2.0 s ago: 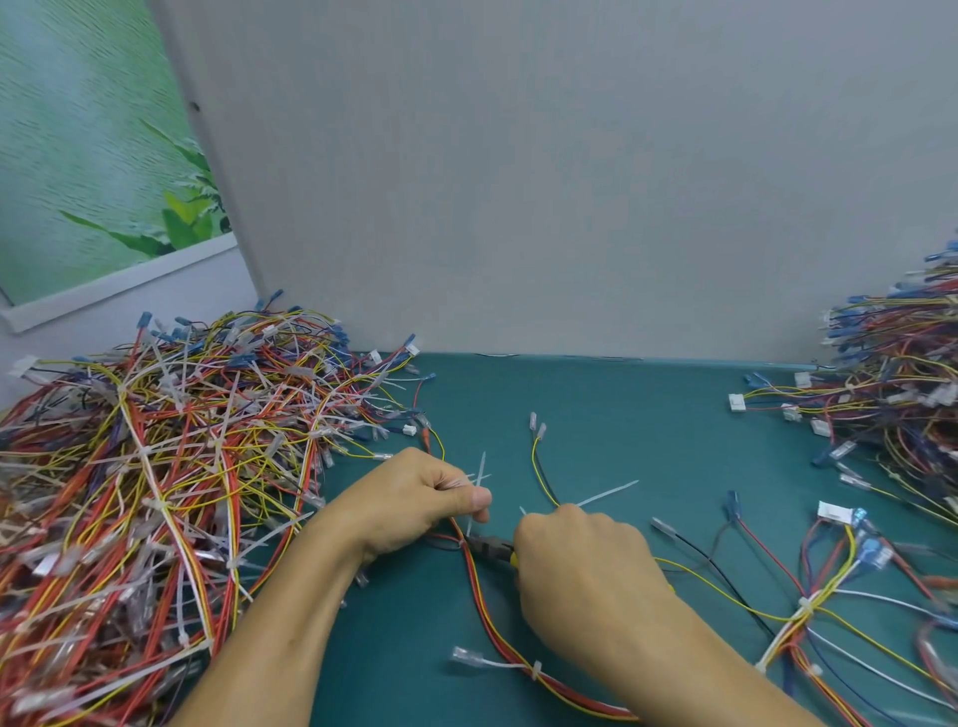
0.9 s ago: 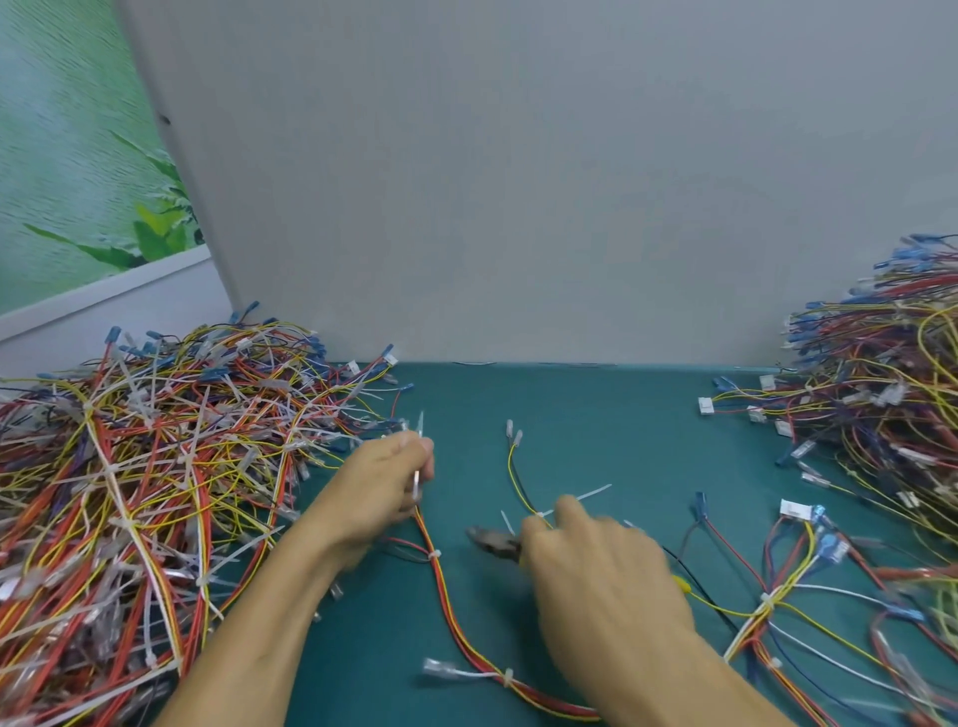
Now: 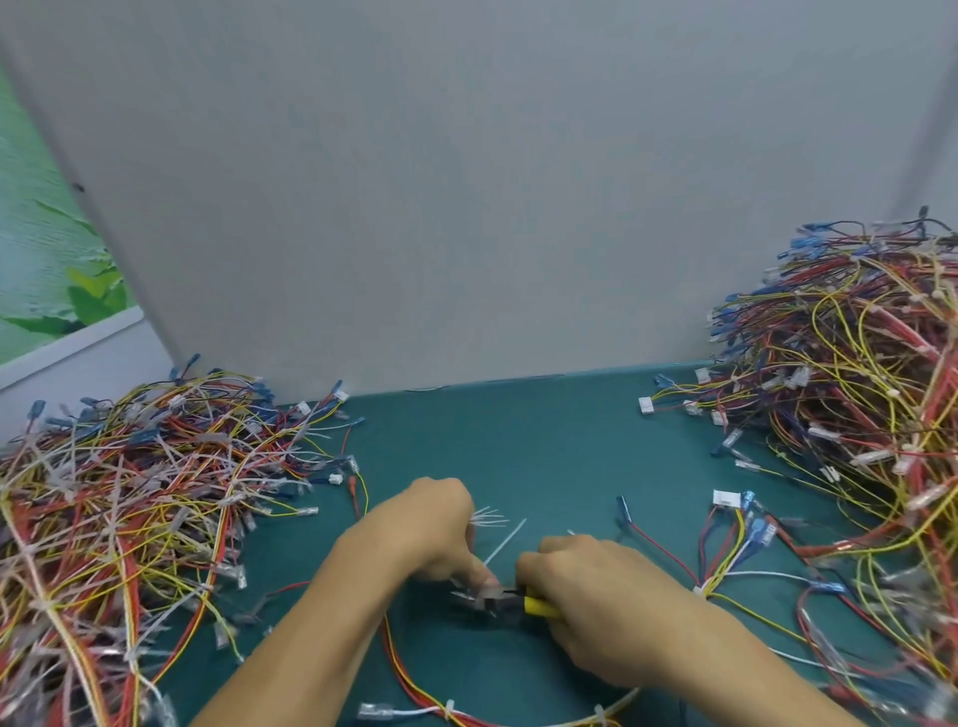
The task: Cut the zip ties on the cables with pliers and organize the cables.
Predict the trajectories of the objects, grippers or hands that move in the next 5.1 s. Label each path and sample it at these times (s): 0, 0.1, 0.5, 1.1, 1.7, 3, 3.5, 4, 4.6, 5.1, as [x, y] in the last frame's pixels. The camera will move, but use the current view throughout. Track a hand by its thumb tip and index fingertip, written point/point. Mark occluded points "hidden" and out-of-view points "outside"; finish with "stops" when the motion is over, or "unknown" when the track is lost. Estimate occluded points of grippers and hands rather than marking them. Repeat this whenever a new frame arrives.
yellow-handled cutting pliers: [527, 604] [528, 590] [531, 564] [545, 558] [525, 571] [525, 571] [700, 487] [686, 494] [627, 521] [713, 407]
multicolored cable bundle: [576, 720] [576, 720] [576, 720] [546, 721] [543, 723] outside [660, 649] [619, 695] [549, 687] [530, 534]
bunch of white zip tie offcuts: [482, 519] [476, 521] [480, 487] [447, 503] [448, 505] [450, 478] [674, 715] outside stops
left hand: [495, 585]/[453, 560] [501, 568]/[436, 555] [493, 528]/[472, 533] [482, 513]/[475, 548] [482, 519]/[479, 548] [465, 488]/[466, 523] [662, 653]/[600, 683] [701, 726]/[641, 668] [395, 625]/[368, 628] [373, 462]/[369, 471]
right hand: [546, 590]/[529, 586] [550, 576]/[534, 566] [559, 553]/[539, 540] [514, 573]/[553, 557] [501, 585]/[533, 559] [492, 599]/[529, 555] [692, 524]/[723, 519] [690, 532]/[703, 523] [643, 533]/[651, 525] [655, 428]/[671, 421]

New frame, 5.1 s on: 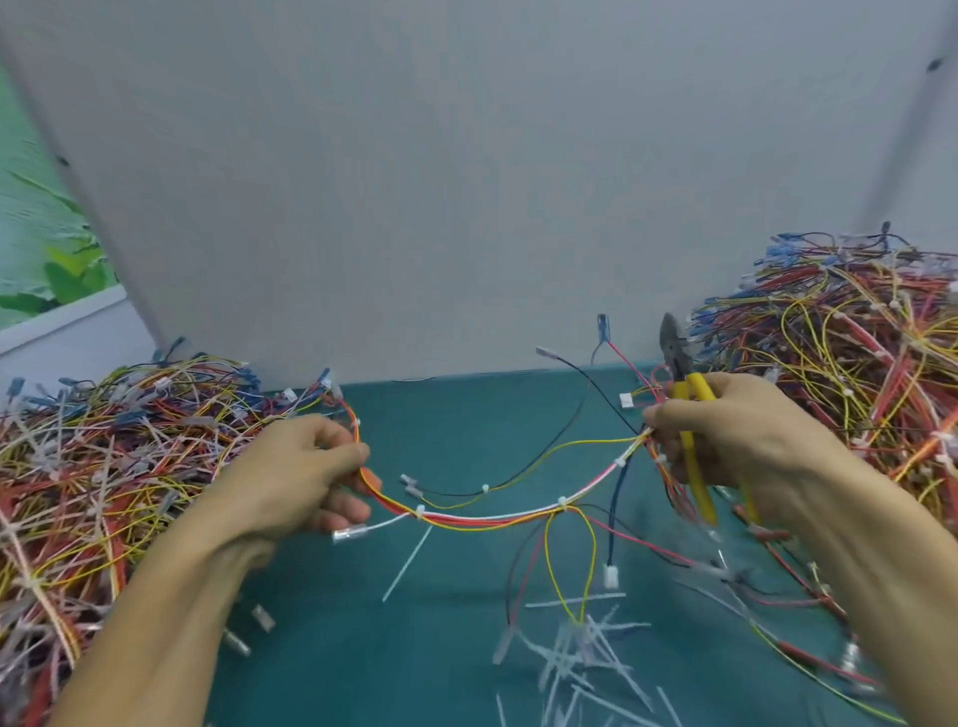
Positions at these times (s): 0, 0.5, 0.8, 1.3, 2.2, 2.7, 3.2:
yellow-handled cutting pliers: [690, 402] [681, 381] [661, 373] [647, 382] [696, 405] [693, 420] [684, 402]
multicolored cable bundle: [516, 517] [522, 503] [520, 519] [528, 534] [537, 482] [514, 423] [518, 490]
left hand: [365, 447]/[361, 456] [381, 419]/[378, 402] [389, 415]/[390, 385] [408, 416]/[410, 385] [392, 397]/[389, 372] [357, 391]/[344, 376] [400, 423]/[405, 384]
right hand: [636, 421]/[652, 413] [620, 381]/[635, 375] [598, 392]/[600, 366] [587, 402]/[583, 375] [636, 382]/[655, 361] [648, 383]/[678, 371] [626, 385]/[651, 359]

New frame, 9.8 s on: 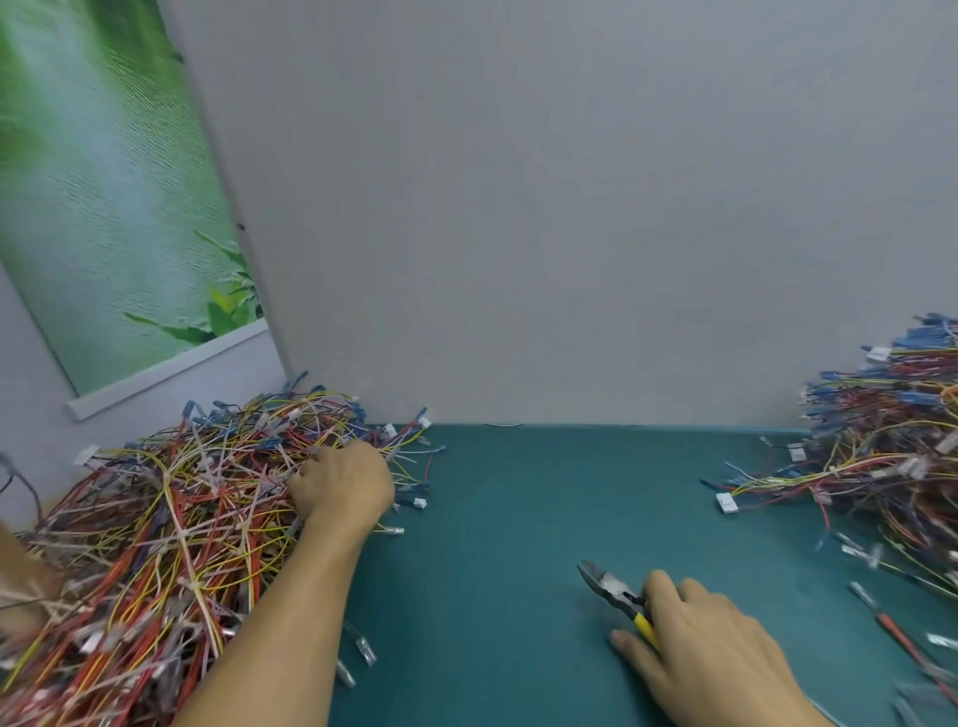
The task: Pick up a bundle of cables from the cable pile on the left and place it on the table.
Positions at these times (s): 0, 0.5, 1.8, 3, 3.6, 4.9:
yellow-handled cutting pliers: [635, 612] [638, 609] [582, 452] [899, 291] [830, 377] [652, 512]
multicolored cable bundle: hidden [391, 483] [605, 547] [678, 346] [612, 400] [613, 655]
left hand: [360, 473]/[351, 461] [431, 412]/[435, 417] [623, 540]/[613, 538] [543, 459]/[579, 489] [443, 368]/[439, 373] [468, 542]/[474, 544]
right hand: [596, 614]/[643, 605] [603, 609]/[648, 603] [582, 470]/[608, 473] [838, 222]/[842, 251] [739, 367]/[758, 370] [655, 523]/[671, 509]

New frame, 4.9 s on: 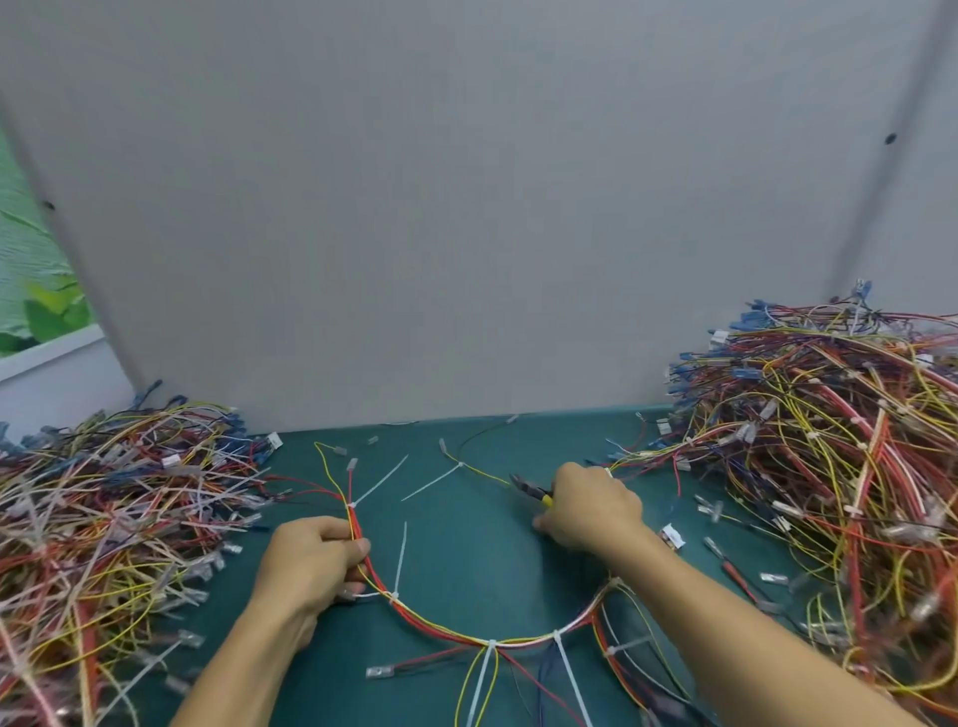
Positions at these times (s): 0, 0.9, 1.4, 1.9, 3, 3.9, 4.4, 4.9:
yellow-handled cutting pliers: [542, 496] [615, 546] [640, 509] [612, 529] [728, 513] [600, 551] [667, 504] [655, 508]
multicolored cable bundle: [509, 643] [499, 670] [511, 611] [506, 627] [498, 631] [501, 653] [506, 671] [570, 662]
left hand: [359, 553]/[365, 555] [364, 548]/[367, 543] [365, 540]/[359, 531] [366, 530]/[359, 508] [364, 542]/[366, 518] [356, 565]/[344, 550] [354, 548]/[328, 554] [610, 582]/[635, 568]
right hand: [545, 507]/[559, 492] [578, 589]/[619, 592] [612, 538]/[636, 535] [603, 566]/[621, 537] [693, 543]/[733, 538] [586, 612]/[606, 579] [636, 529]/[645, 530] [650, 547]/[645, 540]

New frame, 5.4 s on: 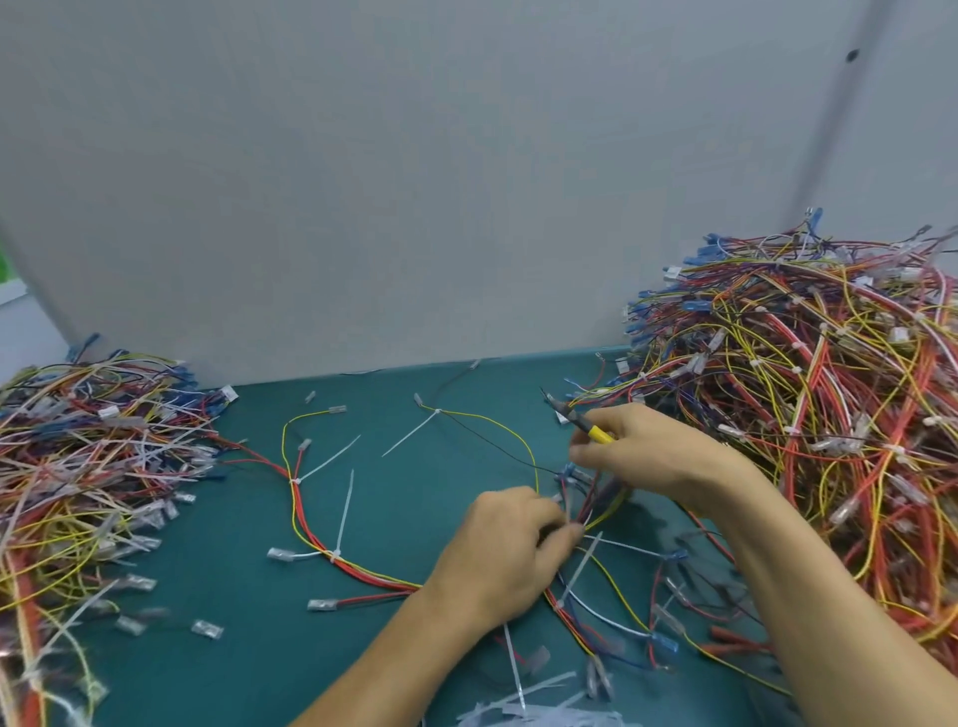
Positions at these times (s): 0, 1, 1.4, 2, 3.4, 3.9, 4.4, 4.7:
yellow-handled cutting pliers: [596, 432] [622, 508] [618, 512] [614, 512] [610, 512] [607, 515] [636, 524] [652, 559]
multicolored cable bundle: [412, 588] [503, 581] [503, 580] [502, 581] [505, 580] [502, 581] [485, 585] [485, 585]
left hand: [583, 521]/[559, 534] [531, 506]/[537, 515] [532, 505]/[538, 514] [530, 503]/[536, 512] [535, 507]/[547, 511] [528, 490]/[536, 507] [525, 502]/[555, 505] [575, 577]/[576, 555]
right hand: [564, 451]/[580, 457] [653, 527]/[642, 520] [649, 529]/[631, 532] [644, 527]/[608, 515] [638, 518]/[614, 505] [627, 523]/[627, 538] [639, 540]/[614, 516] [668, 572]/[623, 544]

